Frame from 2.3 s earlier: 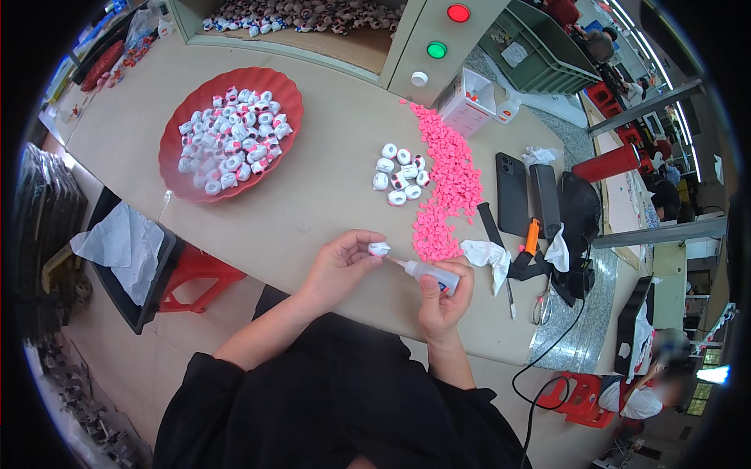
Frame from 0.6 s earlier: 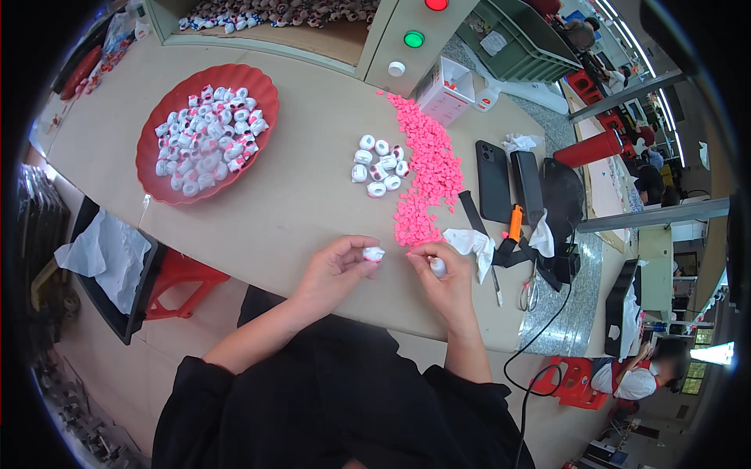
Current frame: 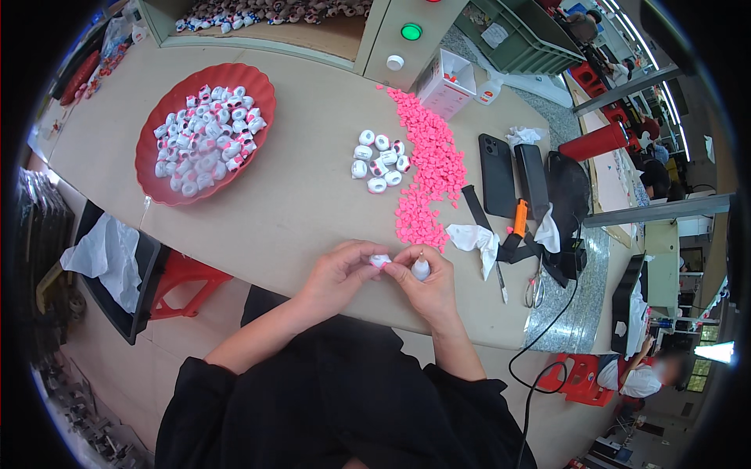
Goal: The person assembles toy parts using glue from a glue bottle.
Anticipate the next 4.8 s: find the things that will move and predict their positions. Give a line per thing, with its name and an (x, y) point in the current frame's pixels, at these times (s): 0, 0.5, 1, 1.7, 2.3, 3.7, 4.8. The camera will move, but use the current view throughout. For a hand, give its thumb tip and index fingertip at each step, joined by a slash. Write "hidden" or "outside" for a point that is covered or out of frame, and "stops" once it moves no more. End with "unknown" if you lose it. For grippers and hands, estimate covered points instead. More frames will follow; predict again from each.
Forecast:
small glue bottle: (421, 269) (410, 268) (400, 278) (415, 261) (406, 275) (444, 249) (423, 263)
white toy head: (379, 260) (371, 252) (369, 251) (374, 245) (372, 251) hidden hidden
white toy head: (359, 169) (359, 169) (359, 169) (359, 169) (359, 169) (356, 221) hidden
tiny pink plastic piece: (384, 266) (377, 254) (374, 256) (379, 246) (377, 255) hidden hidden
left hand: (378, 271)/(386, 255) (374, 261)/(380, 249) (372, 258)/(378, 245) (371, 247)/(379, 240) (375, 254)/(377, 250) (360, 232)/(361, 218) unknown
right hand: (389, 268)/(397, 262) (382, 260)/(383, 254) (380, 267)/(385, 257) (389, 252)/(387, 245) (384, 263)/(385, 256) (444, 255)/(452, 237) (415, 268)/(431, 254)

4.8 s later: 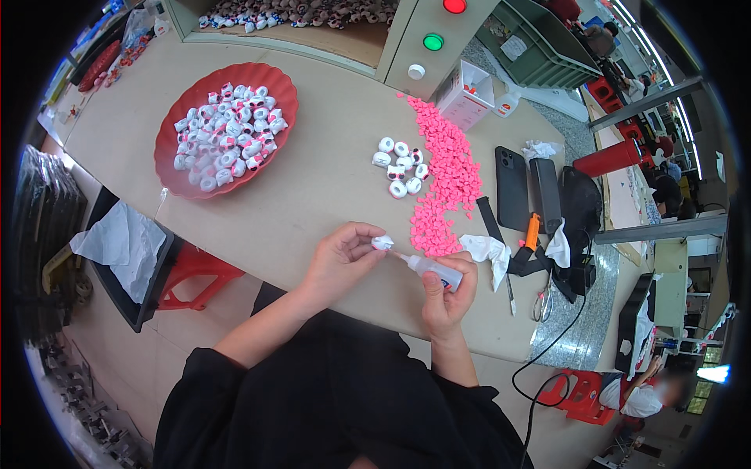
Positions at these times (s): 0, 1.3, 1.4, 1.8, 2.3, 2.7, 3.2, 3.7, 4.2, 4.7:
small glue bottle: (435, 271) (432, 271) (433, 272) (435, 270) (433, 272) (484, 260) (452, 285) (450, 278) (443, 271) (458, 275)
right hand: (427, 275)/(444, 263) (421, 274)/(441, 264) (421, 274)/(442, 264) (425, 272)/(443, 262) (424, 274)/(442, 264) (482, 267)/(495, 253) (443, 279)/(446, 273) (437, 276)/(441, 267) (431, 271)/(437, 263) (439, 273)/(445, 266)

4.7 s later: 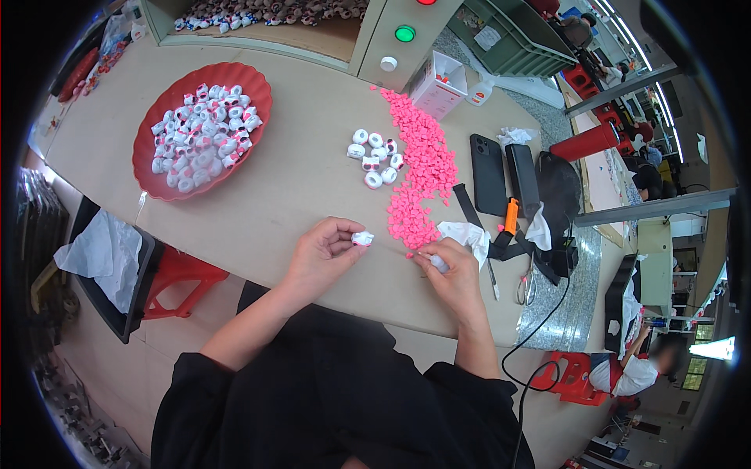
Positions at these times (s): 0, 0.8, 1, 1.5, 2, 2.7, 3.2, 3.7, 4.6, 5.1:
small glue bottle: (438, 263) (422, 264) (419, 264) (414, 262) (407, 259) (401, 259) (397, 261) (403, 259) (395, 266) (408, 253)
tiny pink plastic piece: hidden hidden hidden (380, 256) (375, 252) (368, 246) (371, 245) (372, 246) (374, 241) (376, 238)
left hand: (363, 250)/(362, 233) (365, 251)/(370, 231) (368, 251)/(373, 233) (366, 255)/(374, 235) (368, 262)/(377, 245) (364, 246)/(371, 232) (367, 243)/(374, 232) (371, 246)/(373, 239) (370, 246)/(378, 242) (366, 232)/(376, 234)
right hand: (419, 261)/(424, 254) (414, 261)/(416, 255) (413, 263)/(414, 256) (385, 261)/(393, 258) (375, 260)/(384, 251) (376, 251)/(375, 242) (378, 252)/(381, 245) (379, 250)/(378, 243) (377, 258)/(381, 249) (383, 244)/(380, 237)

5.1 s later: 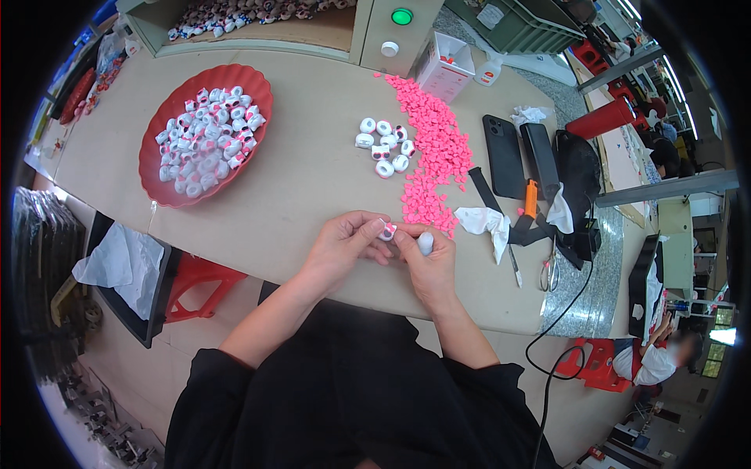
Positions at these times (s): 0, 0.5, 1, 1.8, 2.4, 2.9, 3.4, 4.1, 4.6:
small glue bottle: (425, 243) (424, 244) (415, 253) (417, 235) (460, 228) (440, 237) (431, 246) stops
white toy head: (384, 169) (384, 169) (384, 169) (384, 169) (374, 187) (369, 223) (374, 225) stops
left hand: (380, 223)/(391, 224) (381, 225)/(389, 228) (382, 240)/(390, 225) (316, 163)/(318, 138) (371, 195)/(372, 180) (373, 236)/(375, 216) (378, 239)/(381, 216) unknown
right hand: (399, 234)/(394, 228) (400, 238)/(394, 232) (394, 245)/(394, 233) (421, 232)/(418, 219) (469, 231)/(464, 219) (443, 239)/(448, 225) (426, 253)/(440, 237) unknown

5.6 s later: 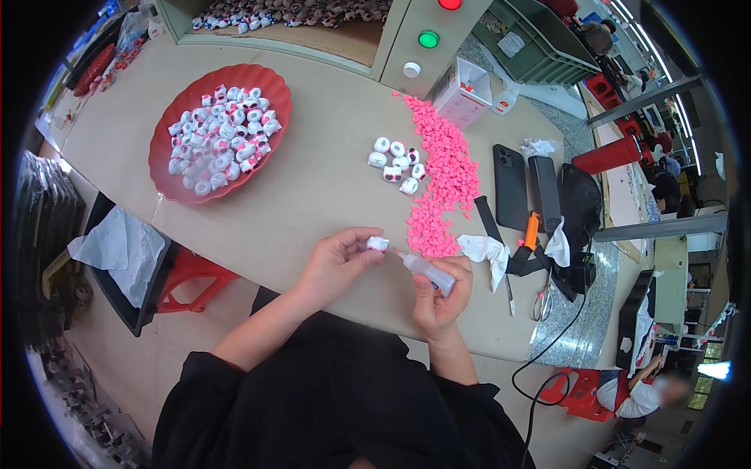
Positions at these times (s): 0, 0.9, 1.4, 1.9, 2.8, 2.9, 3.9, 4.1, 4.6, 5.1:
small glue bottle: (429, 273) (429, 273) (493, 267) (454, 295) (428, 276) (426, 277) (415, 278) (415, 277) (405, 281) (414, 277)
right hand: (417, 277)/(439, 265) (417, 277)/(438, 263) (480, 274)/(503, 256) (441, 286)/(452, 284) (397, 267)/(396, 259) (394, 268)/(395, 259) (391, 261)/(391, 253) stops

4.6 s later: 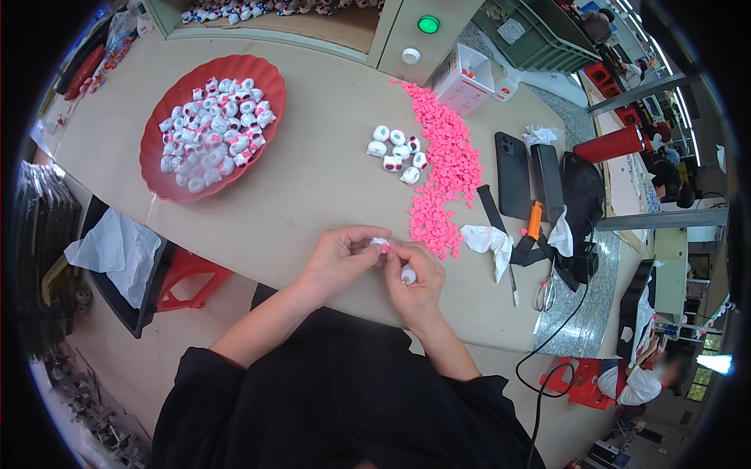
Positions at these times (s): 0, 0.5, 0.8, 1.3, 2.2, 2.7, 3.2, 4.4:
small glue bottle: (408, 274) (417, 270) (410, 275) (407, 276) (447, 252) (448, 260) (438, 264) (433, 264)
white toy head: (392, 163) (392, 163) (392, 163) (392, 163) (396, 170) (382, 239) stops
left hand: (381, 248)/(391, 237) (383, 245)/(391, 236) (383, 248)/(391, 239) (382, 247)/(392, 237) (390, 181)/(390, 162) (379, 248)/(383, 226) stops
right hand: (393, 258)/(394, 249) (394, 254)/(394, 246) (393, 259)/(396, 251) (392, 258)/(396, 250) (452, 254)/(454, 236) (436, 265)/(452, 249) (430, 270)/(446, 255) (422, 271)/(439, 256)

